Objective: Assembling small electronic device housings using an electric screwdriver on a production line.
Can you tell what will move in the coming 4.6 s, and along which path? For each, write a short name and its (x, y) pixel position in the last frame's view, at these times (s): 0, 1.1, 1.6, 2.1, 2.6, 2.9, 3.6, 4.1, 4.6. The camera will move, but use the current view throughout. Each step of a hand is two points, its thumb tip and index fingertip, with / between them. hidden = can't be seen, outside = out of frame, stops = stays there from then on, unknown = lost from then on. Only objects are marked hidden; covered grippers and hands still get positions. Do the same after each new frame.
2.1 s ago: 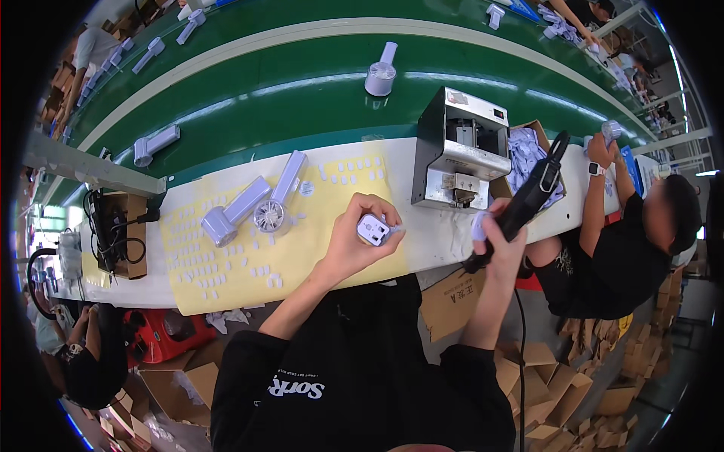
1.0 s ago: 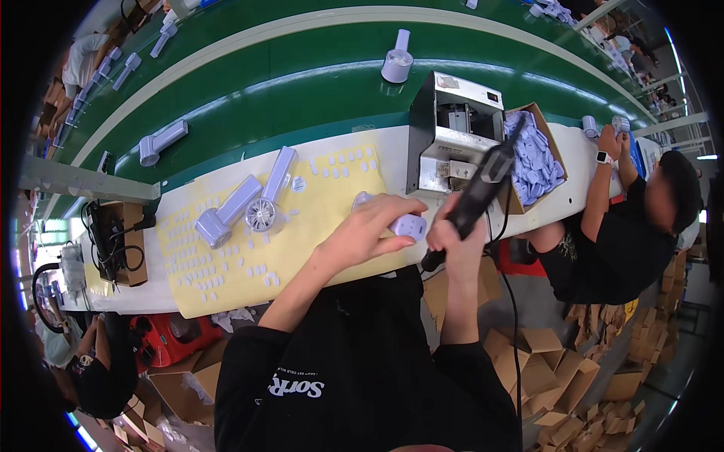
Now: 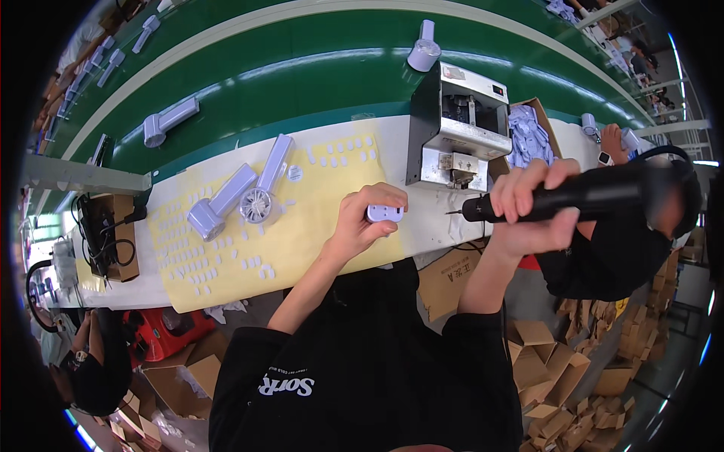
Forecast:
black electric screwdriver: (566, 198) (531, 185) (560, 168) (541, 172) (561, 231) (536, 206) (530, 223) (559, 256) (485, 188)
lavender handheld fan: (384, 215) (387, 214) (389, 217) (389, 216) (388, 216) (388, 215) (385, 217) (360, 209) (352, 54)
small lavender end cap: (386, 212) (386, 215) (387, 217) (387, 215) (386, 217) (384, 219) (380, 220) (355, 201) (355, 16)
left hand: (396, 229)/(395, 201) (403, 236)/(396, 205) (404, 242)/(400, 209) (401, 240)/(398, 206) (405, 243)/(396, 209) (406, 238)/(392, 208) (404, 239)/(392, 211) (377, 208)/(374, 186) (362, 26)/(351, 15)
right hand: (573, 212)/(549, 177) (446, 253)/(448, 158) (548, 165)/(538, 148) (526, 177)/(517, 162) (554, 343)/(512, 187) (428, 331)/(417, 184) (410, 303)/(415, 197) (510, 284)/(520, 231) (444, 197)/(451, 190)

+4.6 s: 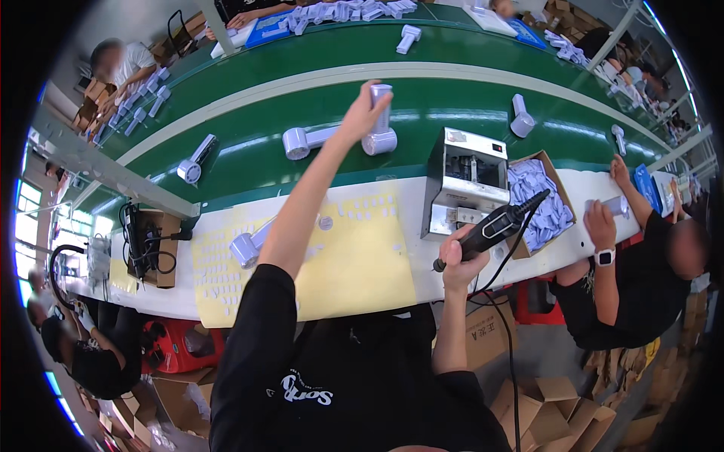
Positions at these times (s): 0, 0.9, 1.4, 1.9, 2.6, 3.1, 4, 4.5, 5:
black electric screwdriver: (486, 233) (551, 194) (525, 194) (520, 190) (536, 264) (553, 268) (557, 205) (534, 197) (529, 190)
lavender handheld fan: (380, 122) (457, 120) stops
lavender handheld fan: (308, 140) (358, 235) (359, 240) stops
lavender handheld fan: (612, 207) (612, 207) (612, 207) (571, 252) (506, 268) (453, 250) (431, 256) stops
left hand: (387, 98)/(378, 87) (373, 241)/(364, 211) (447, 222)/(450, 191) (560, 252)/(573, 244) (450, 257)/(447, 211) (446, 252)/(444, 228) (444, 278)/(446, 256) stops
right hand: (451, 241)/(459, 237) (536, 213)/(547, 213) (527, 218)/(537, 208) (523, 216)/(537, 204) (556, 269)/(545, 233) (580, 283)/(577, 235) (594, 250)/(545, 152) (586, 256)/(511, 175) (587, 241)/(498, 172)

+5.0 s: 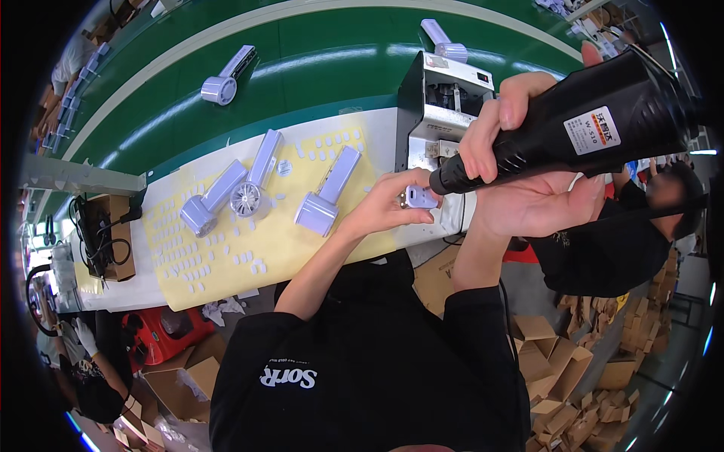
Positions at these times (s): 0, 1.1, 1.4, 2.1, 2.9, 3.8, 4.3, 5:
black electric screwdriver: (566, 130) (598, 130) (584, 79) (576, 136) (561, 108) (561, 69) (574, 253) (524, 305)
lavender handheld fan: (420, 199) (415, 193) (411, 187) (410, 190) (415, 190) (409, 193) (448, 166) (563, 134)
left hand: (432, 225)/(432, 198) (435, 207)/(432, 186) (434, 191)/(429, 174) (431, 202)/(427, 179) (434, 207)/(424, 186) (425, 182)/(421, 162) (486, 174)/(479, 153) (588, 160)/(592, 152)
right hand: (626, 202)/(527, 103) (650, 180)/(590, 50) (627, 131)/(603, 50) (626, 176)/(591, 66) (621, 144)/(542, 27) (597, 94)/(570, 36) (592, 290)/(604, 229) (534, 320)/(542, 291)

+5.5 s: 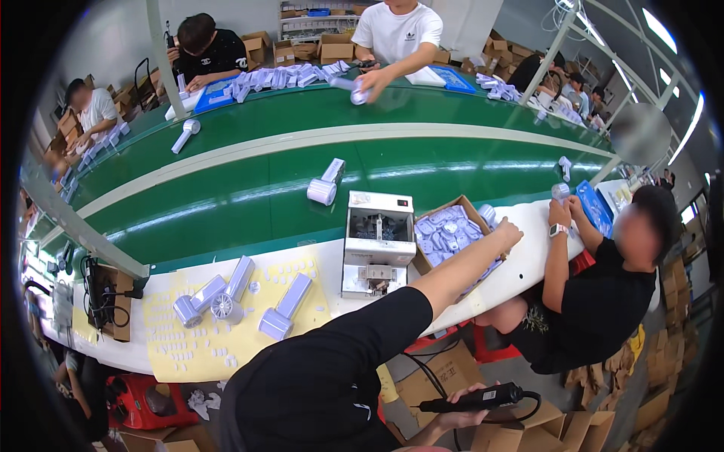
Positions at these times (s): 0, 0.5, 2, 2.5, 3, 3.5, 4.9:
black electric screwdriver: (477, 400) (500, 363) (380, 304) (372, 301) (446, 272) (413, 249) (350, 270)
lavender handheld fan: (326, 183) (326, 183) (337, 321) (339, 326) (342, 317) stops
small lavender end cap: hidden hidden (341, 330) (337, 326) (339, 315) stops
left hand: (514, 243)/(514, 237) (419, 136)/(411, 122) (347, 350)/(338, 300) (350, 350)/(343, 308) (352, 329)/(346, 307) (352, 327)/(345, 303) (353, 335)/(350, 308)
right hand: (491, 410)/(500, 382) (488, 350)/(495, 348) (345, 323)/(357, 307) (349, 320)/(356, 295) (491, 283)/(447, 230) (395, 253)/(411, 215) (363, 299)/(347, 250)

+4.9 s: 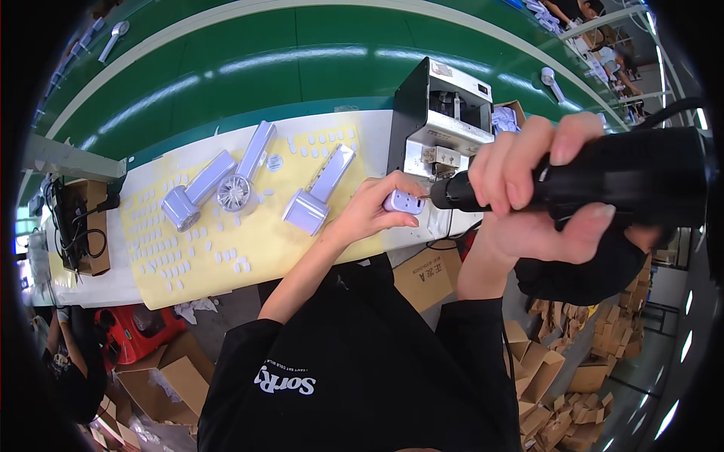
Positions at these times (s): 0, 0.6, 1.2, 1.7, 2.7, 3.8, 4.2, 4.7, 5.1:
black electric screwdriver: (588, 181) (562, 171) (548, 160) (573, 209) (576, 208) (562, 181) (572, 232) (538, 153) (511, 155)
lavender handheld fan: (402, 202) (399, 201) (400, 201) (401, 197) (399, 199) (398, 205) (397, 215) (245, 53) (291, 48)
left hand: (420, 229)/(415, 195) (422, 229)/(418, 194) (422, 234)/(417, 197) (423, 230)/(419, 191) (419, 227)/(418, 193) (420, 226)/(414, 198) (412, 225)/(405, 198) (287, 51)/(281, 35) (296, 129)/(277, 100)
right hand: (626, 230)/(565, 147) (584, 196)/(521, 134) (588, 181)/(517, 125) (618, 241)/(571, 172) (616, 236)/(584, 170) (578, 214)/(511, 146) (590, 293)/(573, 202) (517, 168)/(531, 166) (502, 179)/(518, 171)

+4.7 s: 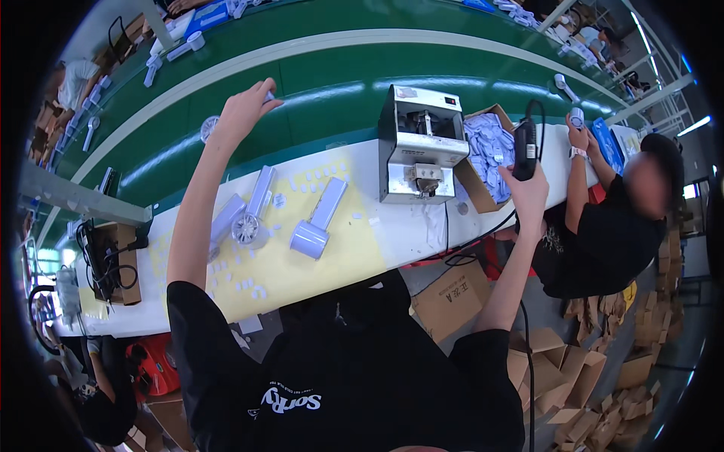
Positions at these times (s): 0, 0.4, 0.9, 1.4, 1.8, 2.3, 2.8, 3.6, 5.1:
black electric screwdriver: (525, 150) (503, 160) (521, 196) (435, 192) (458, 175) (499, 141) (497, 159) (439, 146) (490, 157)
lavender handheld fan: (232, 115) (261, 108) stops
lavender handheld fan: (253, 208) (253, 208) (280, 193) (356, 242) (384, 240) (374, 226) stops
small lavender end cap: hidden hidden (477, 193) (380, 247) (401, 245) (385, 230) (388, 226) stops
left hand: (279, 102)/(271, 88) (296, 169)/(277, 146) (307, 203)/(296, 176) (391, 287)/(379, 220) (418, 278)/(408, 224) (403, 246)/(395, 219) (405, 244)/(397, 220) stops
right hand: (507, 170)/(521, 165) (499, 185)/(514, 175) (484, 194)/(500, 192) (388, 254)/(398, 227) (425, 241)/(437, 203) (479, 133)/(484, 129) (484, 156)/(484, 150) (412, 165)/(414, 129) (477, 150)/(477, 149)

